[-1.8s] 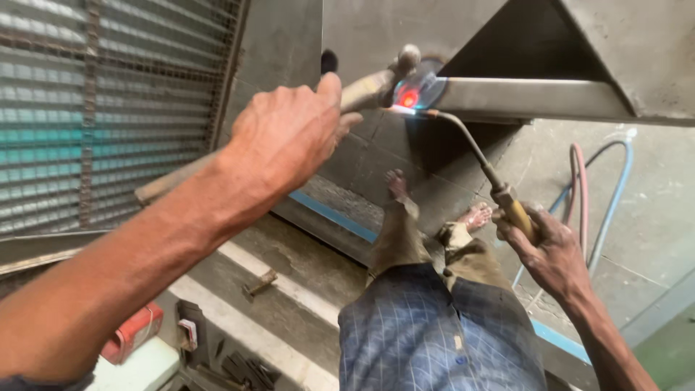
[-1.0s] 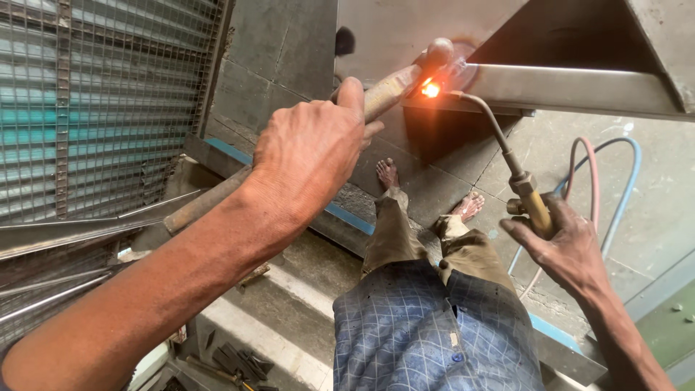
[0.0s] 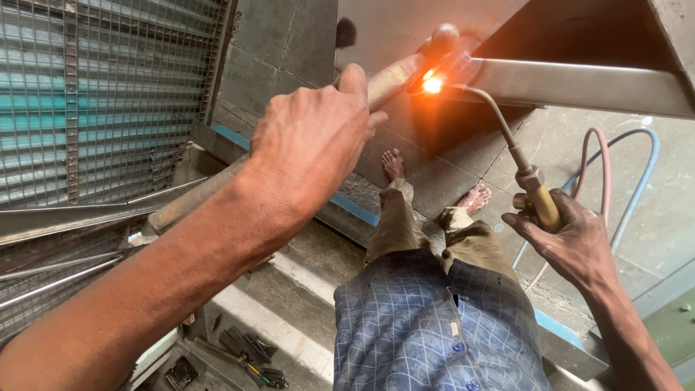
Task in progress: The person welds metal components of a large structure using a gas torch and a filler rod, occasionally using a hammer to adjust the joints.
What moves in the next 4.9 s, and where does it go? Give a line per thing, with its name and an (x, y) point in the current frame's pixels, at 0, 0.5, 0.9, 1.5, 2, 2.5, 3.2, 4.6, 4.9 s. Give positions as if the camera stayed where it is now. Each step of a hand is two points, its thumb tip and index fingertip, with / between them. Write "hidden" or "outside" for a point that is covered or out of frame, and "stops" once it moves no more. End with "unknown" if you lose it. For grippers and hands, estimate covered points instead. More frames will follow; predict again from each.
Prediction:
ball-peen hammer with wooden handle: (313, 124) (317, 121) (315, 121) (320, 120) (320, 118) (324, 122) (327, 114) (329, 120) (323, 101)
gas welding torch with brass handle: (527, 173) (526, 172) (524, 171) (527, 172) (526, 170) (525, 170) (527, 169) (625, 215) (590, 194)
left hand: (375, 119)/(338, 105) (380, 117)/(341, 105) (383, 115)/(342, 103) (382, 114)/(345, 105) (387, 114)/(347, 103) (387, 115)/(347, 104) (390, 108)/(350, 92) (344, 115)/(315, 105) (335, 114)/(309, 101)
right hand: (511, 226)/(526, 204) (509, 224)/(525, 203) (508, 224)/(524, 203) (510, 223)/(526, 201) (510, 222)/(527, 202) (511, 222)/(527, 200) (509, 219)/(527, 198) (584, 243)/(584, 242) (559, 241)/(559, 240)

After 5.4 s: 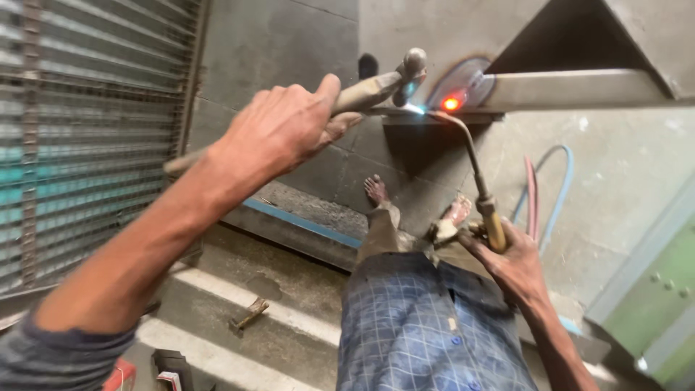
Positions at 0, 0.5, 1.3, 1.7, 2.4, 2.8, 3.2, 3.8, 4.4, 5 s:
left hand: (357, 115)/(324, 102) (365, 125)/(334, 105) (366, 120)/(336, 97) (365, 122)/(335, 98) (362, 128)/(334, 101) (364, 127)/(334, 102) (363, 129)/(332, 103) (360, 128)/(330, 106) (367, 126)/(333, 107) (361, 125)/(332, 105)

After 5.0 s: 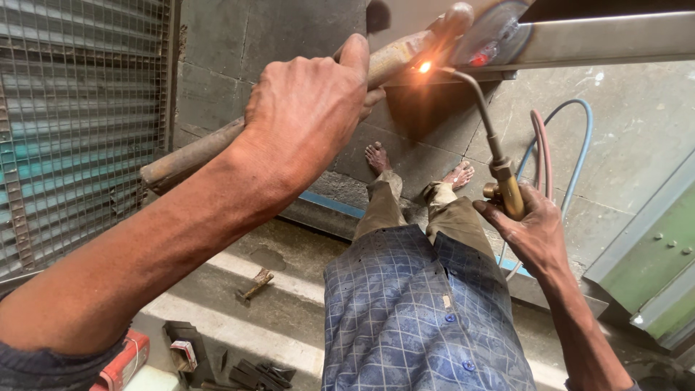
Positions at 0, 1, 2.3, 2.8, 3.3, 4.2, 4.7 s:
ball-peen hammer with wooden handle: (315, 93) (304, 75) (313, 114) outside outside outside hidden
gas welding torch with brass handle: (501, 163) (513, 164) (597, 162) (665, 91) (623, 114) (558, 149) (530, 186)
thin filler rod: hidden hidden hidden outside outside (304, 118) (318, 160)
left hand: (368, 98)/(332, 75) (363, 77)/(327, 62) (314, 129)/(296, 98) outside outside (310, 114)/(328, 105) (329, 162)/(327, 152)
right hand: (478, 211)/(494, 197) (487, 206)/(501, 193) (560, 183)/(557, 196) (616, 123)/(594, 130) (637, 23)/(628, 26) (533, 194)/(546, 175) (508, 229)/(526, 213)

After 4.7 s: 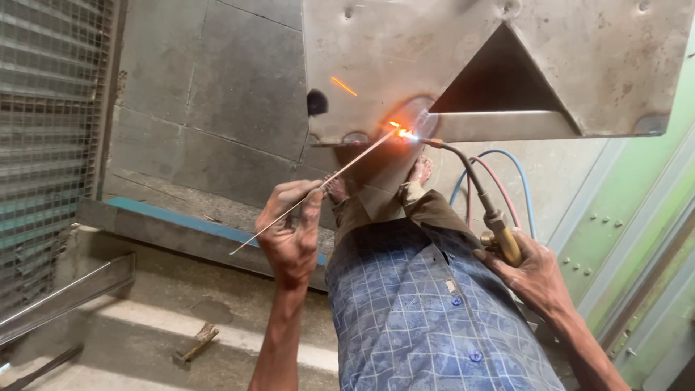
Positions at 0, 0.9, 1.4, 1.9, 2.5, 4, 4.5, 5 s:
gas welding torch with brass handle: (493, 217) (497, 226) (496, 229) (495, 229) (507, 225) (494, 223) stops
thin filler rod: (313, 191) (320, 199) (317, 201) (317, 202) (285, 196) (306, 196) stops
left hand: (320, 194)/(318, 183) (323, 207)/(318, 197) (320, 210)/(315, 200) (322, 206)/(319, 198) (284, 197)/(280, 192) (321, 194)/(314, 190) (329, 193)/(324, 184) (329, 195)/(324, 186)

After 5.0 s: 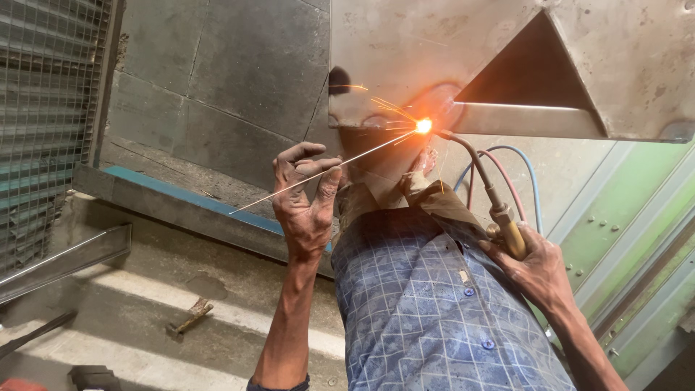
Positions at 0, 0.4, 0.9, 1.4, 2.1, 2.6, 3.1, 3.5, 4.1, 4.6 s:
thin filler rod: (323, 172) (324, 173) (323, 171) (322, 167) (320, 165) (315, 154) (317, 159) (316, 160) (317, 162) (320, 170)
left hand: (343, 173)/(338, 163) (343, 174)/(340, 164) (336, 172)/(335, 164) (338, 169)/(335, 161) (337, 165)/(334, 159) (332, 154)/(328, 151) (336, 163)/(330, 154) (334, 164)/(329, 155) (336, 164)/(330, 156) (341, 170)/(335, 161)

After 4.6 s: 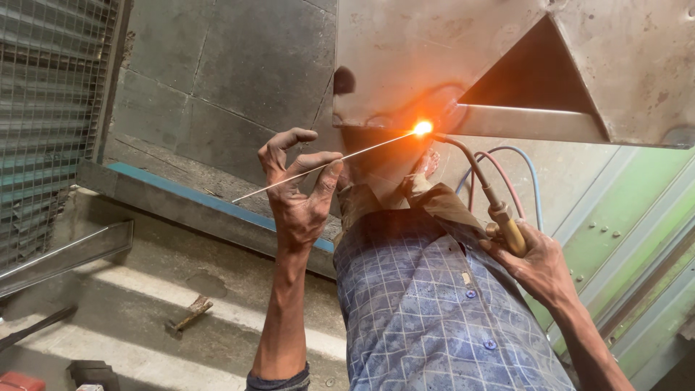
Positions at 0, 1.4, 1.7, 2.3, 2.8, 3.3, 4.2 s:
gas welding torch with brass handle: (497, 210) (501, 208) (498, 207) (499, 206) (497, 206) (552, 193) (484, 208)
thin filler rod: (324, 166) (325, 164) (324, 164) (325, 163) (325, 162) (241, 153) (316, 161)
left hand: (345, 167)/(338, 157) (349, 166)/(343, 155) (349, 167)/(343, 156) (349, 166)/(343, 155) (349, 165)/(343, 154) (237, 154)/(252, 143) (324, 165)/(318, 157)
right hand: (485, 247)/(494, 235) (485, 246)/(495, 228) (484, 246)/(492, 227) (485, 245)/(493, 228) (483, 243)/(492, 229) (511, 226)/(519, 222) (467, 245)/(482, 234)

